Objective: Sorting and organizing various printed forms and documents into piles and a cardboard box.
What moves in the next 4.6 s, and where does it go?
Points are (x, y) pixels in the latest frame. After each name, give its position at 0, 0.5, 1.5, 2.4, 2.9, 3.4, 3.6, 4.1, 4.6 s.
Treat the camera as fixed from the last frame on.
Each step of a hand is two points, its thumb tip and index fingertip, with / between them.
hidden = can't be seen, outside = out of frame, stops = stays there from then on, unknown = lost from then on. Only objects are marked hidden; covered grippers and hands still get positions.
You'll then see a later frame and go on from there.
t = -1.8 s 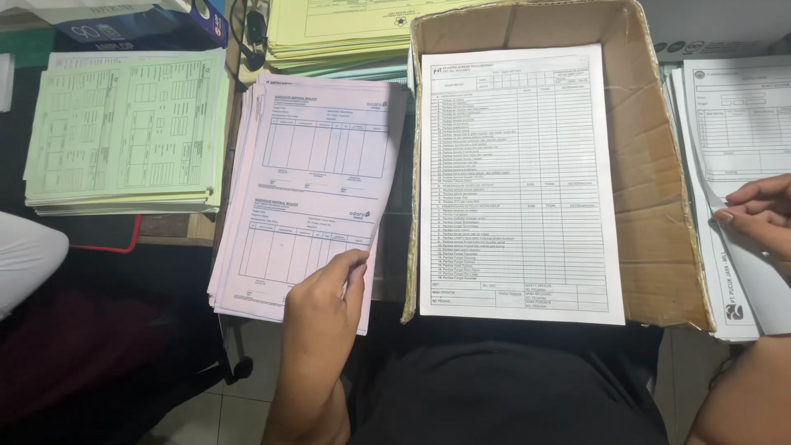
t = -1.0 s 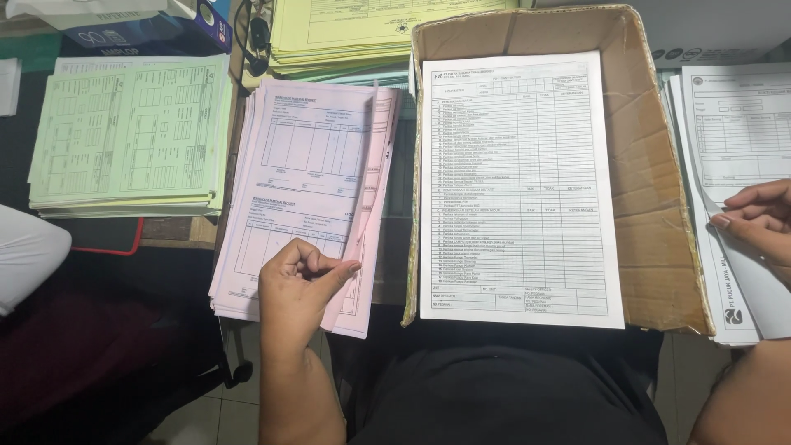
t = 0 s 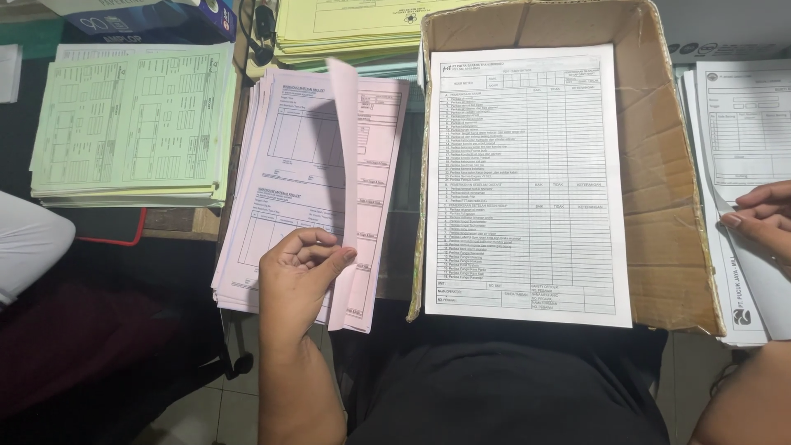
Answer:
pink material request form: (309, 194) (310, 194) (388, 227) (540, 219) (537, 202) (529, 185) stops
white two-table goods form: (758, 185) (755, 187) (762, 188) (786, 196) outside (763, 185) (659, 198) (606, 197) (578, 235)
left hand: (351, 250)/(336, 243) (360, 249)/(335, 251) (487, 307)/(472, 301) (633, 317)/(624, 292) (532, 363)/(591, 296) (544, 324)/(554, 272) (568, 377)/(566, 260) (531, 311)/(553, 243) (507, 281)/(517, 257)
right hand: (726, 220)/(742, 205) (727, 219)/(743, 205) (720, 215)/(739, 199) (730, 217)/(735, 206) (760, 212)/(764, 195) outside (689, 301)/(668, 278) (545, 349)/(516, 276) (577, 439)/(530, 302)

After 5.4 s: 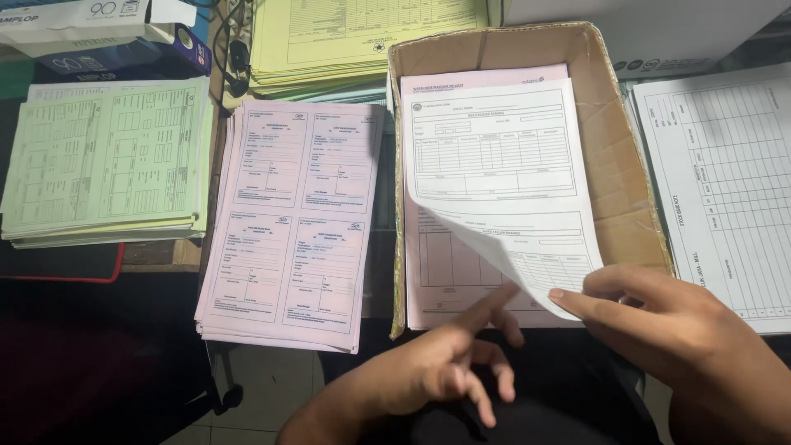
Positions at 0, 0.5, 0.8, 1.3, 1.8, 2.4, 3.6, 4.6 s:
white stock issue form: (734, 195) (734, 195) (734, 195) (734, 195) (734, 195) (754, 191) (764, 194) (711, 193)
left hand: (456, 375)/(523, 287) (352, 413)/(387, 367) (378, 353)/(364, 288) (464, 368)/(396, 243) (473, 344)/(388, 260) (470, 342)/(393, 259) (468, 341)/(392, 254) (353, 258)/(344, 238)
right hand: (597, 323)/(557, 297) (528, 343)/(499, 275) (636, 321)/(643, 238) (715, 319)/(654, 194) (729, 230)/(703, 195) (683, 199)/(704, 204) (694, 189)/(724, 183) (685, 182)/(704, 179)

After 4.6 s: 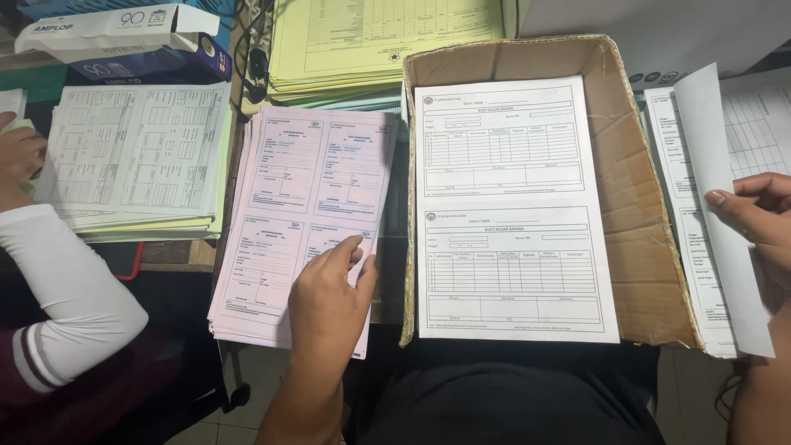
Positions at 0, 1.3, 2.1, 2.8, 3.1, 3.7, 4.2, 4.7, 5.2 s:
pink four-panel form: (309, 220) (366, 235) (519, 220) (504, 202) (500, 82) stops
white stock issue form: (742, 204) (771, 206) (764, 203) (757, 205) (653, 227) (566, 243) (593, 215) (549, 194) (510, 220)
left hand: (368, 261)/(361, 241) (449, 317)/(466, 319) (621, 400)/(613, 264) (532, 355)/(553, 293) (560, 418)/(569, 281) (482, 269)/(518, 254) (467, 301)/(545, 273) (449, 410)/(469, 399) (420, 381)/(411, 339)
right hand: (711, 194)/(731, 191) (707, 199)/(719, 199) (712, 201)/(727, 192) (776, 207)/(782, 205) (668, 303)/(657, 270) (669, 442)/(623, 325) (767, 336)/(738, 290) (619, 337)/(597, 304) (508, 370)/(496, 332)

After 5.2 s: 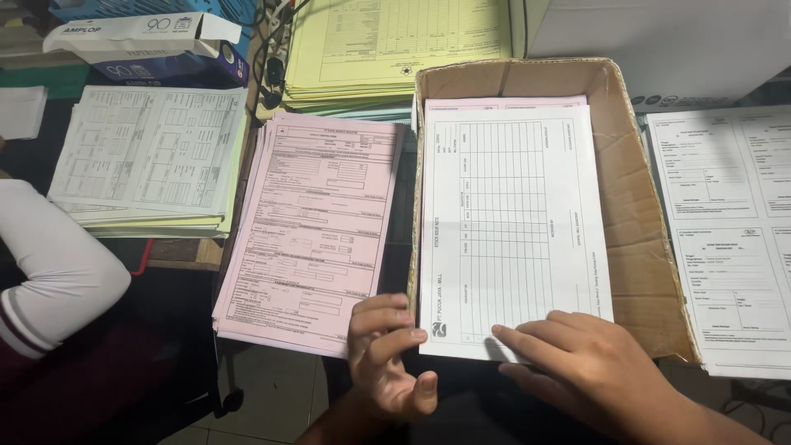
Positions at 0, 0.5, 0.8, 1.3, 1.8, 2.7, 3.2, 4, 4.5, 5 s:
pink sectioned form: (314, 227) (314, 227) (314, 227) (314, 227) (314, 227) (314, 227) (314, 227) (309, 226) (305, 227) (362, 257)
white four-panel form: (748, 225) (748, 225) (748, 225) (748, 225) (748, 225) (757, 208) (757, 210) hidden hidden (714, 217)
left hand: (428, 374)/(420, 335) (430, 338)/(419, 263) (433, 351)/(418, 246) (431, 349)/(417, 246) (423, 348)/(417, 242) (402, 333)/(412, 241) (396, 326)/(411, 235) (372, 278)/(354, 248) (350, 265)/(343, 260) (481, 347)/(469, 309)
right hand: (509, 369)/(498, 333) (774, 299)/(751, 255) (686, 318)/(649, 230) (673, 320)/(644, 229) (684, 254)/(667, 235) (716, 243)/(721, 218) (702, 237)/(732, 227) unknown

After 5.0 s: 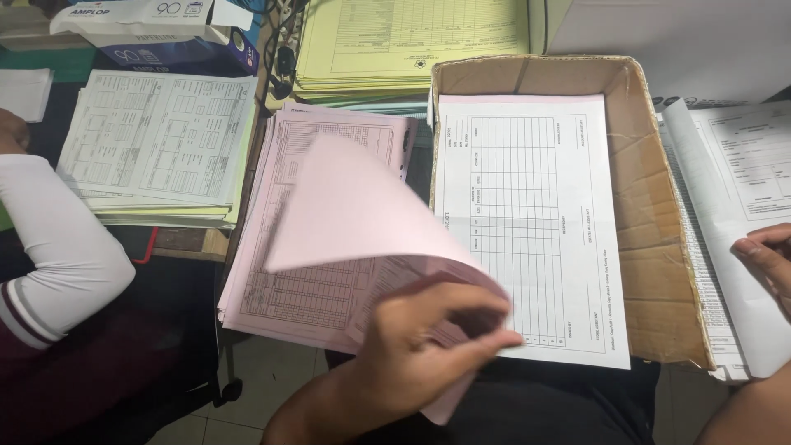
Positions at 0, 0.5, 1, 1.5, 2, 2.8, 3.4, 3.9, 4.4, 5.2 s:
pink sectioned form: (389, 253) (561, 232) (539, 256) (529, 213) (450, 243) (450, 243) (450, 243) (450, 243) hidden hidden
white four-panel form: (742, 222) (750, 227) (771, 224) (732, 236) (564, 269) (566, 218) (529, 215) (534, 216) (531, 215) (522, 217)
left hand: (518, 350)/(508, 311) (603, 333)/(649, 314) (508, 393)/(566, 340) (554, 373)/(545, 300) (528, 303)/(545, 345) (494, 396)/(492, 343) (447, 344)/(433, 324) (445, 340)/(438, 326) (448, 338)/(443, 325) (452, 322)/(449, 314)
right hand: (740, 242)/(746, 243) (734, 241)/(743, 242) (757, 238)/(767, 242) (760, 298)/(768, 331) (571, 388)/(559, 352) (603, 349)/(584, 327) (537, 343)/(523, 313) (565, 328)/(560, 322) (556, 408)/(530, 349) (700, 254)/(710, 254)

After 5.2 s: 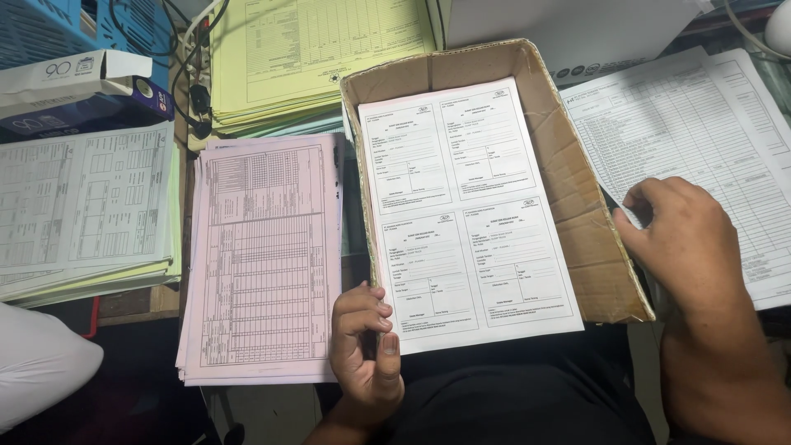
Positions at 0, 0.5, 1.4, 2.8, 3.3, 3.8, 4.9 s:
pink grid table form: (266, 253) (266, 253) (266, 253) (256, 259) (255, 259) (257, 254) (493, 255)
white dense checklist form: (677, 179) (679, 181) (672, 189) hidden hidden hidden (659, 186)
left hand: (390, 338)/(388, 329) (400, 337)/(374, 310) (395, 360)/(371, 309) (302, 291)/(303, 272) (310, 287)/(295, 283) (298, 284)/(292, 270) (574, 376)/(561, 290)
right hand: (623, 213)/(633, 211) (647, 204)/(650, 221) (666, 205)/(662, 200) unknown

